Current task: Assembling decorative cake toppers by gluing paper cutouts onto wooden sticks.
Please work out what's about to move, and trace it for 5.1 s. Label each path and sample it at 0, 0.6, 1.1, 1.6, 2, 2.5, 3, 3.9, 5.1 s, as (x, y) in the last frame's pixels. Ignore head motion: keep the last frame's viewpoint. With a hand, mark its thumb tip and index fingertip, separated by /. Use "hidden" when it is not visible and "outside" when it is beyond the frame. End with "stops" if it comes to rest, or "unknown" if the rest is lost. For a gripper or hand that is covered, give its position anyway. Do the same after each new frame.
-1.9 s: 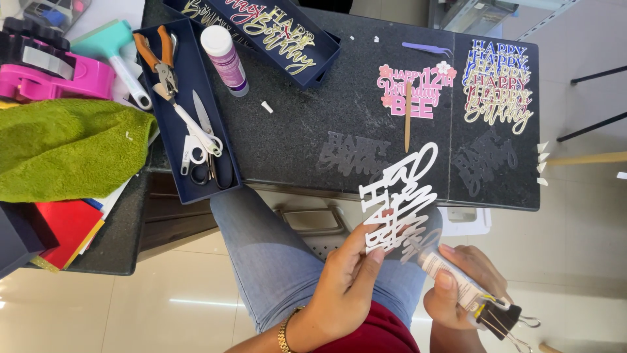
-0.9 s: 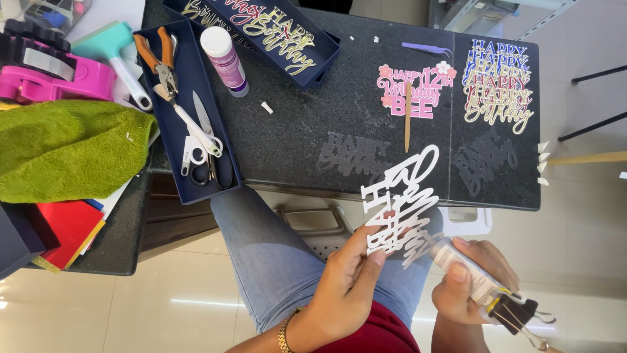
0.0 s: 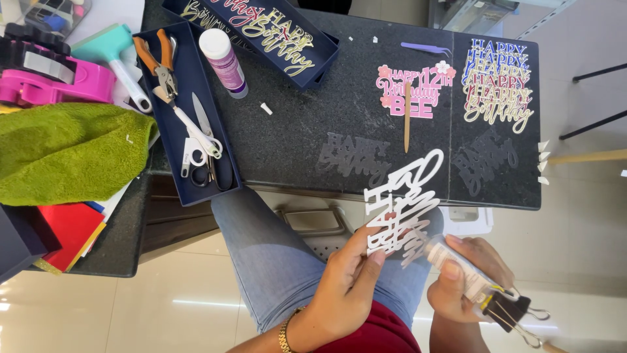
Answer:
red and white Happy Birthday cutout: (404, 209) (396, 205) (396, 204) (396, 202) (395, 201) (392, 199) stops
glue tube with binder clip: (470, 279) (472, 284) (478, 281) (464, 287) (468, 286) (468, 287) (455, 292) (452, 297) (492, 282)
left hand: (384, 251)/(395, 220) (380, 249)/(388, 217) (380, 248)/(392, 219) (379, 247)/(387, 216) (378, 247)/(387, 215) (376, 244)/(386, 213) (374, 243)/(382, 210) (373, 242)/(381, 207) (375, 245)/(383, 214)
right hand: (456, 264)/(458, 244) (454, 265)/(455, 248) (463, 266)/(463, 248) (446, 271)/(446, 253) (452, 269)/(452, 252) (454, 271)/(454, 255) (440, 277)/(441, 258) (437, 282)/(436, 264) (484, 270)/(495, 263)

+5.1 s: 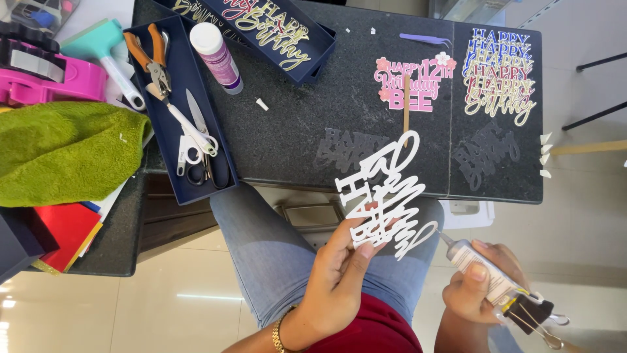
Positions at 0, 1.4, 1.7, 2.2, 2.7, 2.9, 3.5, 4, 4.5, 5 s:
glue tube with binder clip: (491, 279) (458, 294) (447, 298) (468, 306) (431, 286) (426, 282) (408, 280) (411, 286) (412, 282) (409, 280)
left hand: (370, 244)/(379, 212) (369, 242)/(378, 210) (367, 241)/(375, 205) (369, 242)/(377, 211) (373, 243)/(387, 212) (365, 241)/(376, 211) (360, 233)/(378, 209) (355, 232)/(368, 209) (353, 231)/(367, 208) (359, 233)/(377, 209)
right hand: (483, 267)/(494, 260) (444, 280)/(445, 261) (432, 284)/(432, 266) (455, 300)/(454, 274) (416, 273)/(416, 252) (412, 267)/(411, 247) (394, 268)/(393, 248) (398, 274)/(398, 254) (398, 270)/(398, 250) (396, 268)/(396, 248)

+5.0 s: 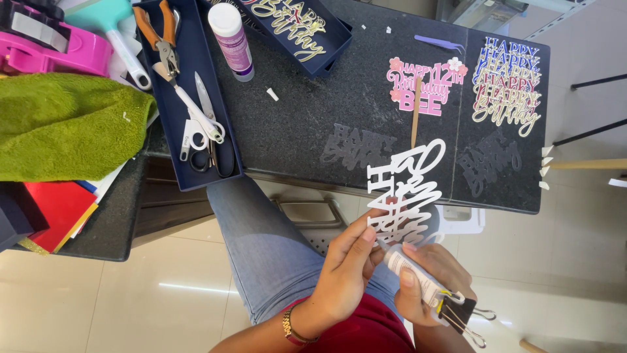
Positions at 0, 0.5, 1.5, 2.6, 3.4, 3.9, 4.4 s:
red and white Happy Birthday cutout: (405, 196) (399, 194) (405, 195) (258, 185) (322, 174) (331, 180) (334, 180)
glue tube with binder clip: (422, 280) (432, 291) (434, 283) (275, 122) stops
left hand: (372, 231)/(390, 208) (365, 230)/(379, 207) (369, 231)/(385, 206) (236, 226)/(246, 198) (290, 229)/(310, 187) (285, 218)/(307, 179) (296, 208)/(321, 185)
right hand: (409, 268)/(409, 248) (416, 277)/(416, 257) (423, 269)/(422, 250) (298, 116)/(277, 101) (321, 216)/(322, 213) (323, 218)/(324, 217) (384, 277)/(391, 275)

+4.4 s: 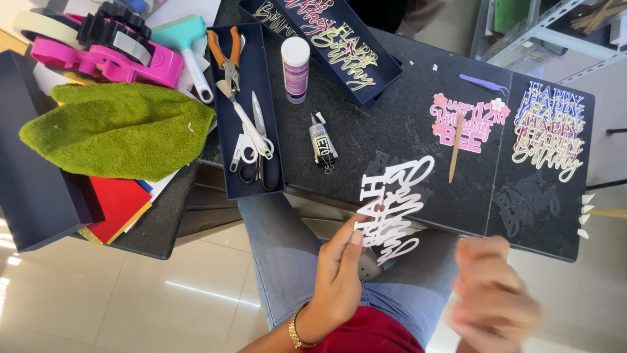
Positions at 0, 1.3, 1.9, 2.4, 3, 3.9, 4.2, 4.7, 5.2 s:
red and white Happy Birthday cutout: (394, 210) (569, 322) (581, 321) (571, 321) (493, 270) (453, 314) (444, 273) (405, 175) (400, 165)
left hand: (357, 233)/(378, 213) (554, 307)/(573, 302) (550, 308)/(565, 303) (468, 253)/(484, 242) (275, 266)/(253, 260) (354, 241)/(356, 243) (346, 193)/(354, 187) (355, 172)/(359, 163) (374, 182)/(370, 166)
right hand: (442, 310)/(448, 308) (550, 322)/(531, 291) (604, 351)/(549, 284) outside/(549, 295) (481, 291)/(528, 268) (449, 315)/(409, 310) (446, 275)/(414, 270) (404, 194)/(413, 172) (400, 186)/(406, 165)

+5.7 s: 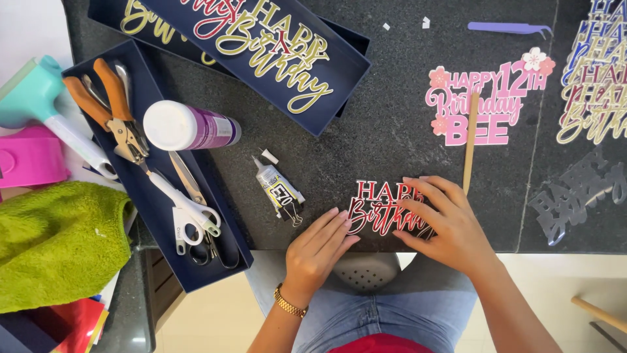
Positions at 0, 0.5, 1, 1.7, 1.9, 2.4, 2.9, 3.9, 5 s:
red and white Happy Birthday cutout: (390, 208) (390, 208) (391, 207) (391, 213) (391, 222) (384, 262) (390, 309) outside outside
left hand: (357, 237)/(350, 223) (358, 235)/(352, 222) (359, 234)/(352, 221) (370, 241)/(354, 211) (371, 246)/(351, 213) (354, 276)/(334, 244) outside/(330, 290) outside outside
right hand: (395, 229)/(398, 203) (395, 228)/(400, 202) (395, 226)/(400, 202) (395, 231)/(398, 205) (395, 242)/(397, 212) (451, 273)/(442, 274) (428, 300)/(422, 300) outside outside

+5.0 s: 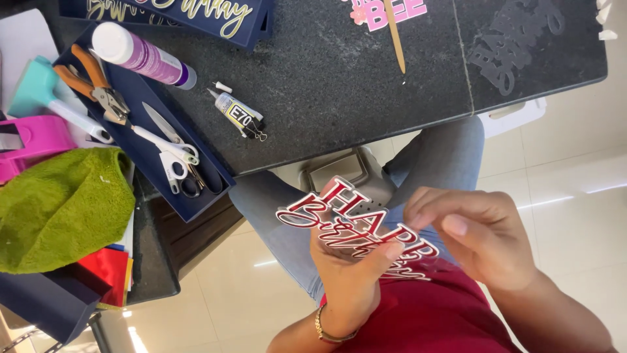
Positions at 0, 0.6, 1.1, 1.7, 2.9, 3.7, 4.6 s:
red and white Happy Birthday cutout: (359, 231) (362, 233) (371, 242) (374, 242) (377, 239) (369, 225) (368, 221)
left hand: (399, 242)/(343, 193) (414, 263)/(361, 210) (417, 266)/(376, 222) (421, 264)/(381, 224) (421, 262)/(358, 189) (416, 244)/(354, 187) (418, 243)/(340, 175)
right hand: (450, 223)/(418, 226) (477, 203)/(475, 232) (452, 238)/(433, 242) (444, 249)/(433, 250) (454, 238)/(446, 249) (447, 244)/(432, 246) (439, 232)/(434, 232)

